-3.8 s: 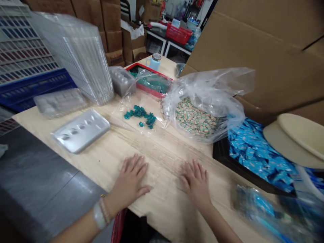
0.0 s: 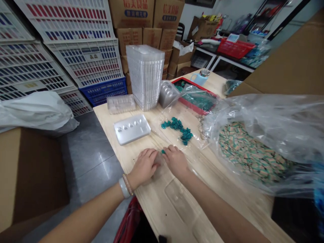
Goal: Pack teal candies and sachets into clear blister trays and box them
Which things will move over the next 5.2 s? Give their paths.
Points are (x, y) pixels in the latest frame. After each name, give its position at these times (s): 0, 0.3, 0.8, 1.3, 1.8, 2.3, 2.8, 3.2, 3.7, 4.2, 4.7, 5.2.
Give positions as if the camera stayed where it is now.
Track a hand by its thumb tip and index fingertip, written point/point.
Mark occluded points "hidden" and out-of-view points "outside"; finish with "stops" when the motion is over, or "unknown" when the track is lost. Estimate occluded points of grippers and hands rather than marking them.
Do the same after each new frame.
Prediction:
teal candy: hidden hidden (173, 126) (160, 156) (162, 157) (164, 155) stops
teal candy: hidden hidden (183, 128) (177, 142) (170, 156) (175, 153) (170, 160) (165, 167) (162, 172) (158, 156) stops
left hand: (160, 162)/(162, 152) (173, 120)/(174, 118) (175, 123)/(178, 122) (161, 161)/(164, 158) (163, 162)/(165, 159) (167, 159)/(171, 150) (175, 167)/(172, 165) (171, 176)/(171, 173) (163, 172)/(163, 181) (149, 166)/(152, 159) (174, 127)/(175, 129) (162, 140)/(164, 139)
right hand: (164, 156)/(164, 152) (179, 127)/(176, 124) (185, 126)/(183, 124) (171, 156)/(167, 154) (173, 157)/(169, 153) (179, 155)/(177, 150) (173, 165)/(173, 158) (173, 169)/(170, 170) (165, 178)/(160, 172) (155, 163)/(154, 157) (181, 124)/(178, 123) (176, 145)/(176, 144)

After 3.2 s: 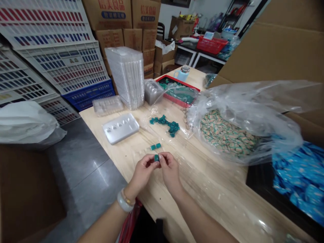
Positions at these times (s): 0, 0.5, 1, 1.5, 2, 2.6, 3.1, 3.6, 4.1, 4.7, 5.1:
teal candy: (156, 158) (153, 163) (149, 150) stops
teal candy: hidden hidden hidden hidden (163, 136) (148, 149) (144, 154) (138, 152) (146, 152) stops
teal candy: hidden hidden hidden hidden (148, 134) (138, 159) (141, 161) (140, 157) (139, 154) stops
teal candy: hidden hidden hidden hidden hidden hidden hidden hidden hidden (169, 123) (180, 140)
left hand: (159, 162)/(159, 160) (152, 160)/(153, 169) (140, 159)/(142, 152) (161, 121)/(162, 123) (149, 132)/(151, 132) (137, 158)/(139, 156) (138, 161)/(139, 158) (130, 157)/(129, 148) (134, 158)/(133, 145) (165, 124)/(165, 124) (185, 136)/(181, 142)
right hand: (160, 156)/(158, 157) (154, 165)/(150, 161) (146, 155)/(145, 150) (167, 117)/(165, 117) (161, 136)/(163, 135) (143, 148)/(143, 149) (140, 153)/(139, 151) (135, 154)/(134, 154) (150, 147)/(149, 138) (170, 125)/(168, 121) (182, 141)/(180, 140)

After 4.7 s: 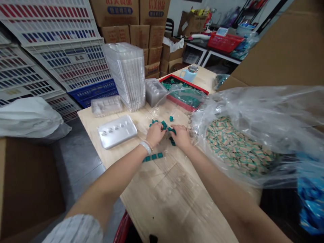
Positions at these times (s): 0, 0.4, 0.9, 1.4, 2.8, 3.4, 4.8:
teal candy: (170, 130) (179, 152) (184, 172) stops
teal candy: hidden hidden hidden hidden (187, 142) (179, 177) (179, 178)
left hand: (166, 130)/(165, 131) (187, 149)/(181, 155) (178, 128)/(180, 132) (183, 135)/(182, 131) (191, 144)/(188, 149) (177, 200)/(178, 192) (189, 167)/(187, 170)
right hand: (171, 132)/(169, 127) (182, 154)/(180, 152) (185, 174)/(183, 173) (189, 136)/(185, 132) (189, 147)/(186, 142) (180, 183)/(180, 183) (188, 170)/(191, 169)

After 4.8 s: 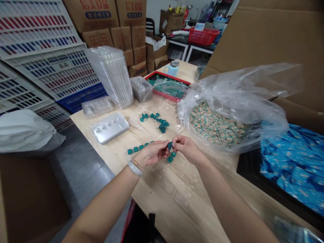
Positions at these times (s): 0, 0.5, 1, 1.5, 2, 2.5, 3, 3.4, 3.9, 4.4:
teal candy: (170, 146) (170, 158) (171, 186) (171, 186) (170, 183) (167, 165) stops
teal candy: hidden hidden hidden hidden hidden hidden hidden hidden (172, 124) (171, 136)
left hand: (171, 142)/(170, 146) (169, 158)/(168, 158) (174, 190)/(170, 189) (172, 182)/(171, 185) (165, 185)/(166, 173) (162, 178)/(166, 170) (170, 168)/(172, 167) (167, 153)/(171, 147) (164, 124)/(164, 121) (175, 131)/(173, 131)
right hand: (171, 145)/(174, 145) (171, 156)/(172, 156) (175, 186)/(174, 189) (175, 186)/(174, 185) (172, 187)/(167, 183) (172, 171)/(169, 166) (173, 172)/(168, 169) (178, 156)/(174, 150) (172, 126)/(168, 124) (174, 134)/(170, 131)

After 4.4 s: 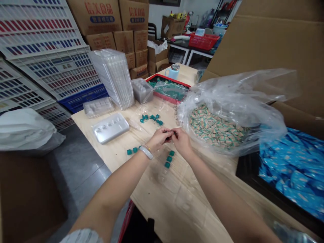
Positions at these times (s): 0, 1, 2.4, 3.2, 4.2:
teal candy: (171, 137) (164, 171) stops
teal candy: hidden hidden (170, 127) (162, 126) (160, 126)
left hand: (174, 132)/(173, 132) (165, 157)/(165, 157) (166, 130)/(169, 127) (163, 126)/(165, 128) (160, 126)/(163, 125)
right hand: (173, 134)/(170, 131) (164, 174)/(161, 174) (171, 125)/(171, 127) (168, 128)/(168, 130) (177, 117)/(175, 120)

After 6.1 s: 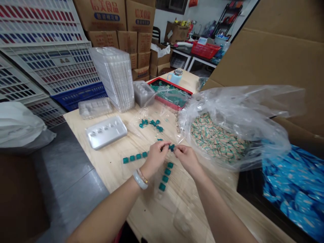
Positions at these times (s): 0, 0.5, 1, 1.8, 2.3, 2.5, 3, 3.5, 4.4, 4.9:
teal candy: (172, 147) (173, 157) (173, 184) (166, 200) (161, 193) stops
teal candy: hidden hidden hidden (146, 197) (154, 195) (173, 193) (205, 220) (205, 222) (200, 192) (206, 199)
teal candy: hidden hidden hidden (142, 199) (143, 201) (162, 197) hidden hidden hidden (193, 209)
left hand: (169, 147)/(172, 144) (172, 157)/(175, 158) (170, 185)/(173, 183) (154, 187)/(155, 186) (155, 192)/(157, 184) (172, 188)/(173, 183) (208, 210)/(204, 217) (206, 213)/(203, 224) (198, 218)/(199, 215) (193, 196)/(199, 196)
right hand: (175, 149)/(173, 154) (176, 157)/(175, 160) (174, 188)/(170, 186) (165, 201)/(163, 196) (167, 200)/(164, 191) (176, 194)/(174, 195) (202, 213)/(203, 219) (206, 226)/(201, 214) (200, 193)/(198, 193) (197, 219)/(195, 211)

